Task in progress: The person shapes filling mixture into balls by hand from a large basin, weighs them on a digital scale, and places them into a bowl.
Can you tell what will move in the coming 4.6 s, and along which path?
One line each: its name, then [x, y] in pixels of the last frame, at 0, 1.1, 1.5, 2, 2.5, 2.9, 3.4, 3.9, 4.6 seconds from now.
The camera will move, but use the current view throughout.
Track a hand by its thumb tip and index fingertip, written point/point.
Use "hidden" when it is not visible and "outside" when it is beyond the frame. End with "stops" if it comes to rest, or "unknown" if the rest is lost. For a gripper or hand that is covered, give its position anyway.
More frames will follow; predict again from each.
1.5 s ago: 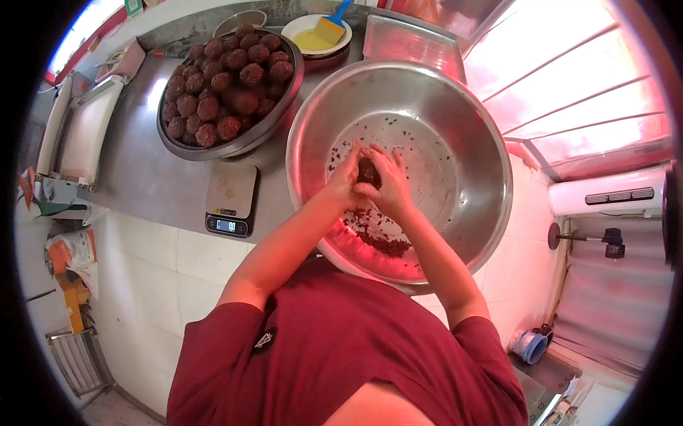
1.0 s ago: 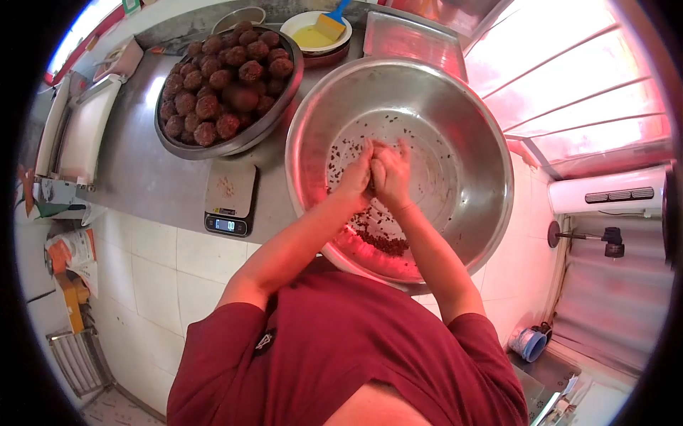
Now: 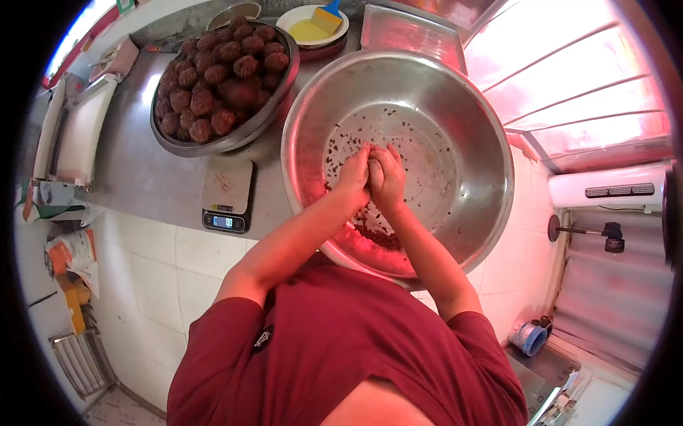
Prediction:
dark red-brown filling ball: hidden [357, 157] [366, 167] [382, 151] [373, 157] hidden hidden hidden [368, 162]
left hand: [363, 138]/[379, 146] [338, 133]/[360, 141] [352, 132]/[379, 145] [353, 122]/[381, 141] [358, 122]/[383, 134] [356, 132]/[376, 142] [357, 133]/[376, 141] [357, 136]/[374, 143] [353, 131]/[376, 138]
right hand: [368, 163]/[370, 149] [376, 192]/[373, 182] [371, 149]/[371, 134] [385, 143]/[376, 141] [372, 147]/[371, 139] [362, 157]/[365, 154] [366, 160]/[364, 160] [362, 154]/[362, 146] [356, 169]/[365, 146]

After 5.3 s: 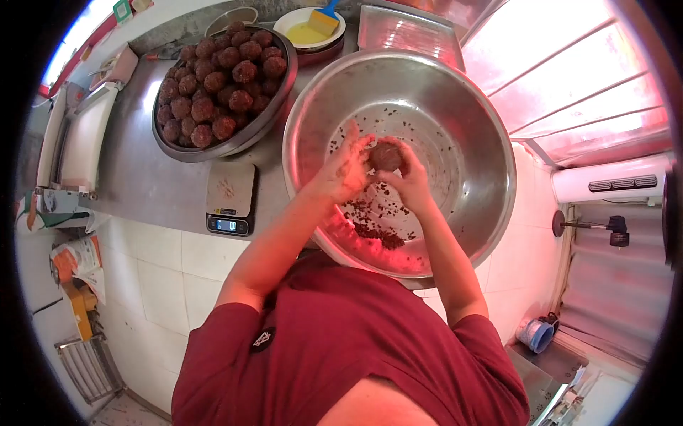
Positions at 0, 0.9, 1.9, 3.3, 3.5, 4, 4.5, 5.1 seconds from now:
dark red-brown filling ball: [385, 158] [322, 158] [217, 193] [341, 176] [349, 177] stops
left hand: [354, 126]/[380, 143] [325, 179]/[320, 140] [194, 208]/[179, 192] [327, 163]/[345, 166] [336, 162]/[354, 166] [331, 163]/[350, 168] [336, 165]/[352, 165] [327, 151]/[358, 162]
right hand: [379, 169]/[386, 141] [413, 156]/[399, 161] [354, 197]/[359, 194] [360, 182]/[361, 170] [367, 179]/[369, 169] [371, 176]/[372, 171] [373, 179]/[369, 171] [378, 167]/[378, 158]

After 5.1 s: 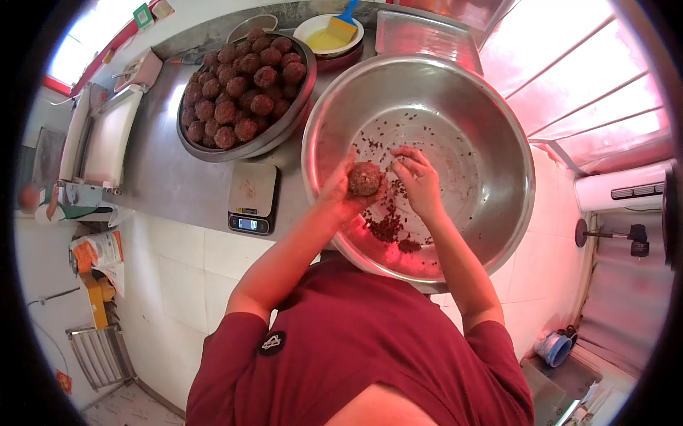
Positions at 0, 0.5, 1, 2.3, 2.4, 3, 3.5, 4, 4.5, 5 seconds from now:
dark red-brown filling ball: [365, 179] [369, 171] [365, 166] [240, 195] [240, 195] [240, 195] [246, 192] [188, 125] hidden hidden
left hand: [344, 153]/[374, 165] [357, 136]/[382, 148] [353, 136]/[373, 141] [236, 207]/[215, 183] [227, 209]/[205, 187] [223, 206]/[206, 186] [254, 206]/[254, 177] [207, 130]/[189, 102] [357, 131]/[367, 108] [427, 203]/[449, 182]
right hand: [393, 170]/[394, 161] [372, 164]/[371, 152] [365, 169]/[369, 147] [408, 190]/[415, 195] [411, 210]/[422, 212] [362, 212]/[358, 186] [399, 219]/[401, 194] [399, 217]/[401, 196] [451, 151]/[419, 147] [463, 162]/[431, 147]

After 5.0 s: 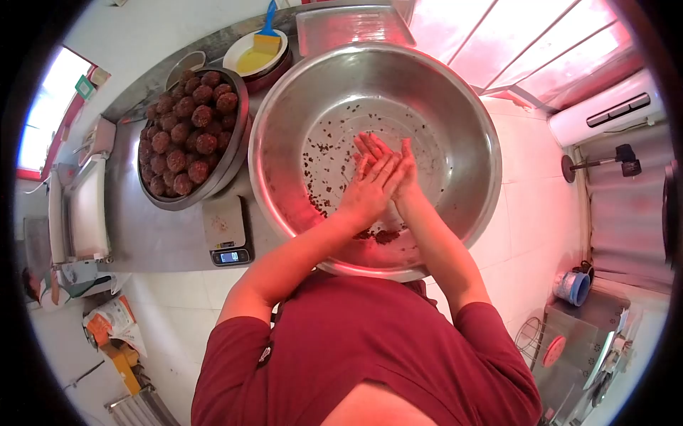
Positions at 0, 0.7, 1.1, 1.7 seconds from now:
left hand: [384, 190]/[399, 163] [338, 138]/[345, 137] [319, 125]/[349, 122] [354, 127]/[380, 118]
right hand: [410, 139]/[372, 134] [388, 146]/[362, 139] [330, 209]/[324, 173] [378, 136]/[370, 137]

